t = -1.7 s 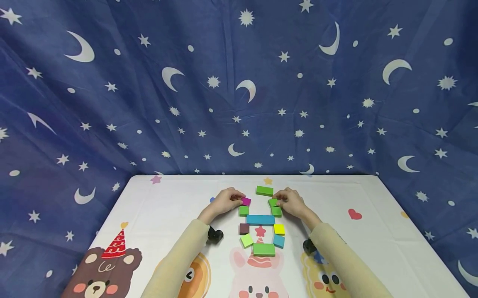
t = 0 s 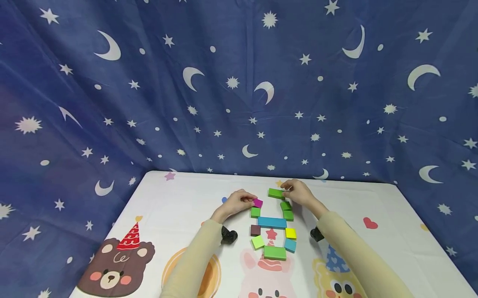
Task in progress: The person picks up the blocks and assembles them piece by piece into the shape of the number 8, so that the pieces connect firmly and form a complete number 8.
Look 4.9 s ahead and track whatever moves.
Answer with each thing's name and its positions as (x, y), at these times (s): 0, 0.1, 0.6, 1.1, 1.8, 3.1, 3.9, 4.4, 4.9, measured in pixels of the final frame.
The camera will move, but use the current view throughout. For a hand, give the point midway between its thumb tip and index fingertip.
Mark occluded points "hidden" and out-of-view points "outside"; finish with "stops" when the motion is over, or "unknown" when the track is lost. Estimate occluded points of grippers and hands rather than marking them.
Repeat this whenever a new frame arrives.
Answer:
right hand: (281, 191) (280, 191) (277, 193) (277, 194) (273, 196) stops

